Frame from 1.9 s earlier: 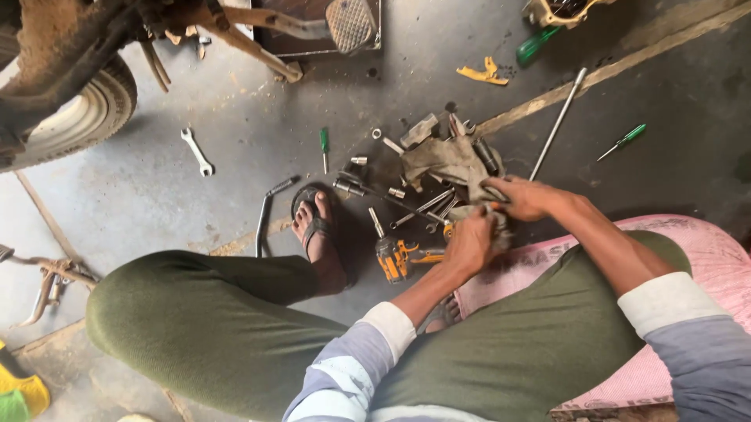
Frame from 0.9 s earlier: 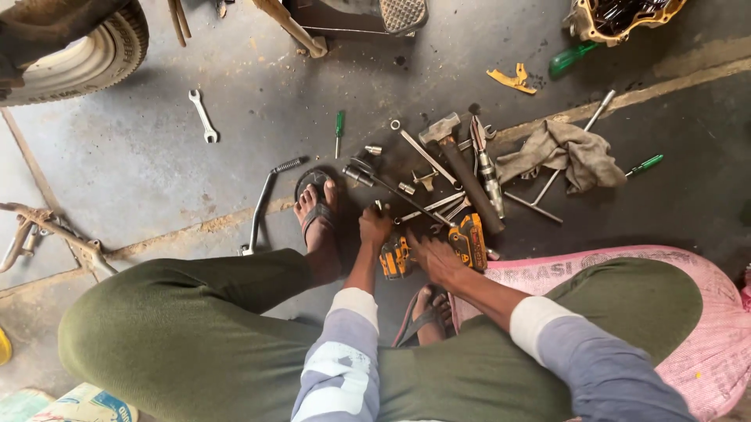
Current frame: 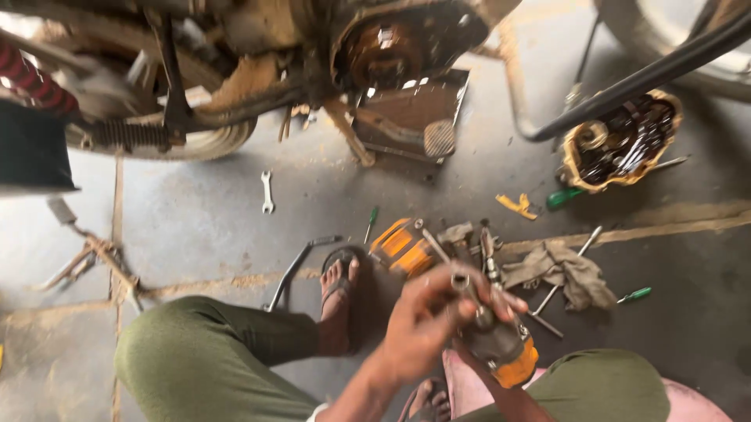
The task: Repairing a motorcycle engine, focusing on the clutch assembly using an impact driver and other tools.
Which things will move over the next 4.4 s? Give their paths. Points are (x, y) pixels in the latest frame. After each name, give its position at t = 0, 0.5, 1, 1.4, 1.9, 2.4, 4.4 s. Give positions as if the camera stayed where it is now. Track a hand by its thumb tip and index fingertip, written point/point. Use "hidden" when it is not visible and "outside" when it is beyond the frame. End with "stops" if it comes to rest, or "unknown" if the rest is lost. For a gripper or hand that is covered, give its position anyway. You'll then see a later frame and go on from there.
orange cordless impact driver: (469, 311) (443, 369) (393, 190) (371, 143) (385, 141) (377, 150) (386, 86)
left hand: (474, 308)/(485, 304) (502, 366)/(505, 354) (378, 120)/(394, 129) (378, 99)/(394, 106) (381, 99)/(395, 98) (369, 97)/(387, 106) (383, 93)/(402, 107)
right hand: (501, 303)/(508, 302) (468, 329)/(431, 294) (387, 213)/(391, 212) (378, 188)/(379, 191) (395, 198)/(403, 190) (400, 217)/(407, 208) unknown

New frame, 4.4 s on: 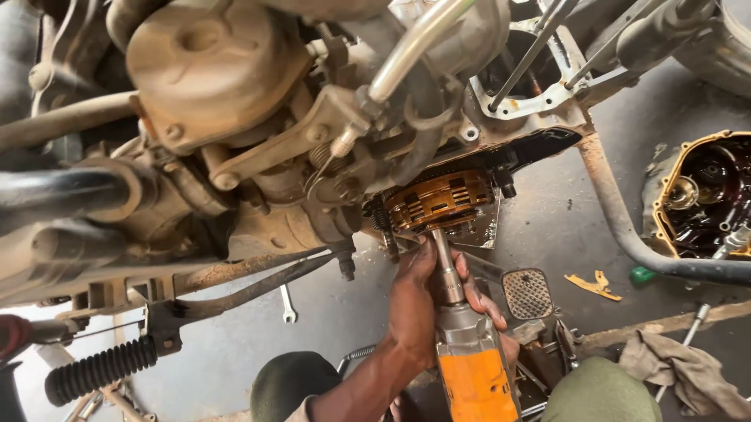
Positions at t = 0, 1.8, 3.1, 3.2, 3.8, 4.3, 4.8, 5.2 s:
orange cordless impact driver: (474, 369) (473, 355) (509, 332) (583, 314) outside (723, 343) (736, 374) outside
steel T-handle socket wrench: (681, 355) (681, 355) (681, 355) (681, 355) (681, 355) (681, 355) (681, 355) (650, 366)
left hand: (420, 238)/(457, 266) (418, 257)/(453, 280) (447, 333)/(471, 335) (480, 374)/(476, 353) outside/(433, 402) outside (241, 421)/(202, 386) (232, 323)/(210, 294)

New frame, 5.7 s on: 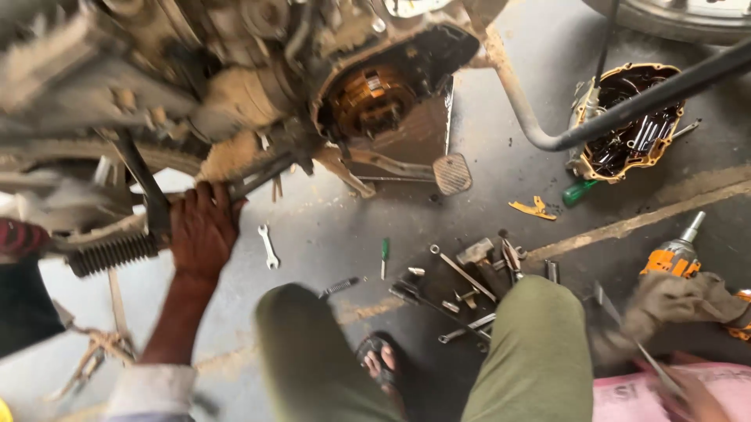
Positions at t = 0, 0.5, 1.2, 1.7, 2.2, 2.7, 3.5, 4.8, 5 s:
steel T-handle socket wrench: (640, 349) (543, 319) (428, 249) (435, 252) (428, 247) (432, 249) (425, 244) (425, 248) (427, 240)
left hand: (245, 199)/(219, 184) (240, 201)/(219, 191) (429, 217)/(453, 224) (423, 216)/(453, 221) (429, 220)/(435, 225) (420, 203)/(429, 212) (421, 204)/(426, 209) (426, 209)/(433, 217) (433, 214)/(432, 216)
right hand: (644, 358)/(640, 345) (603, 398)/(610, 358) (442, 307)/(450, 279) (447, 308)/(453, 275) (449, 355)/(461, 350) (454, 368)/(464, 336) (461, 333)/(457, 326) (470, 362)/(455, 322) (442, 351)/(477, 304)

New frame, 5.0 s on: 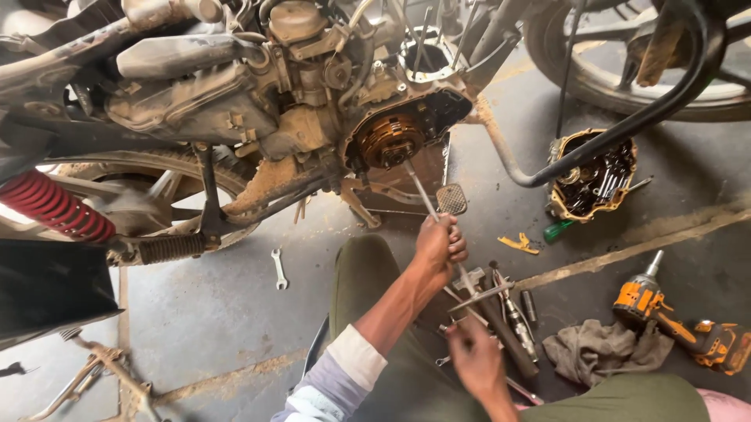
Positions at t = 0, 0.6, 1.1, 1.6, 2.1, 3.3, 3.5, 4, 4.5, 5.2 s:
left hand: (451, 218)/(451, 219) (440, 204)/(445, 210) (439, 202)/(447, 214) (433, 209)/(443, 218) (431, 205)/(441, 215) (432, 193)/(441, 203) (432, 193)/(440, 203) (432, 195)/(440, 203) (429, 194)/(437, 203) (425, 191)/(434, 200)
right hand: (463, 329)/(489, 289) (464, 328)/(471, 291) (472, 294)/(474, 281) (479, 302)/(471, 305) (477, 311)/(470, 311) (481, 303)/(464, 305) (479, 303)/(485, 296) (484, 302)/(461, 305) (485, 303)/(467, 306) (478, 306)/(462, 308)

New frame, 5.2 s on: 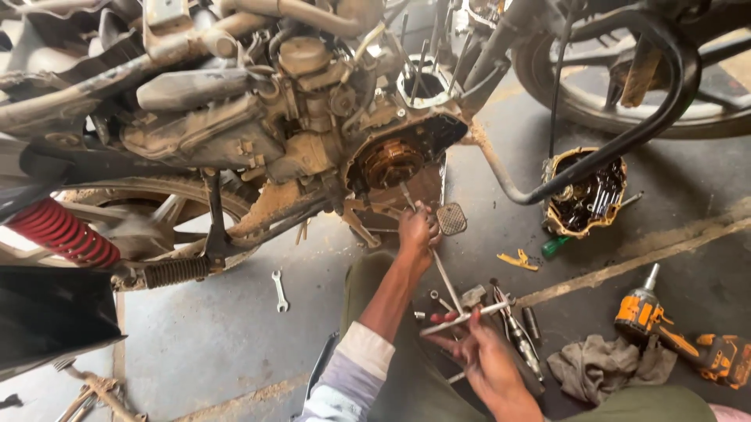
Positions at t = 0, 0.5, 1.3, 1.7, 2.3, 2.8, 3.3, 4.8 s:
steel T-handle socket wrench: (435, 256) (440, 252) (439, 251) (435, 244) (425, 245) (435, 249) (430, 246) (411, 240)
left hand: (420, 199)/(429, 207) (419, 196)/(431, 205) (420, 198)/(431, 207) (418, 193)/(428, 201) (420, 209)/(415, 204) (443, 261)/(438, 240) (417, 216)/(429, 222) (489, 316)/(466, 318)
right hand: (474, 309)/(459, 312) (447, 287)/(456, 262) (451, 285)/(456, 263) (452, 290)/(456, 265) (429, 287)/(424, 263) (462, 306)/(460, 286) (444, 313)/(448, 258) (425, 283)/(414, 281)

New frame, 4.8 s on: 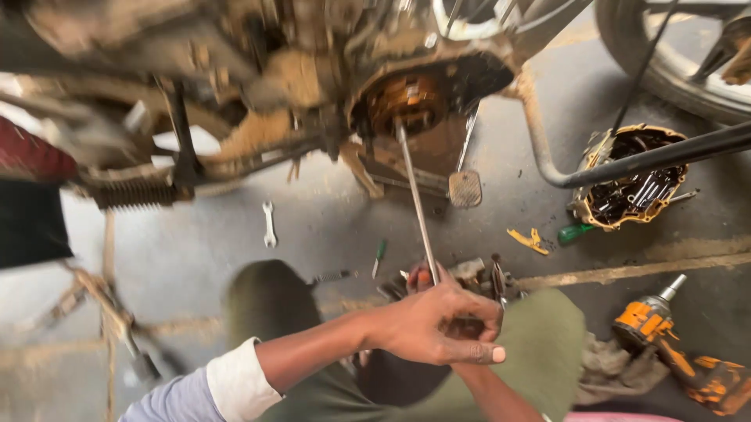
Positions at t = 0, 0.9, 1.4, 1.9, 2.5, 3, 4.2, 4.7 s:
steel T-handle socket wrench: (422, 229) (426, 245) (432, 239) (438, 231) (448, 252) (450, 256) (432, 228) (443, 228)
right hand: (428, 278)/(416, 271) (426, 314)/(425, 314) unknown

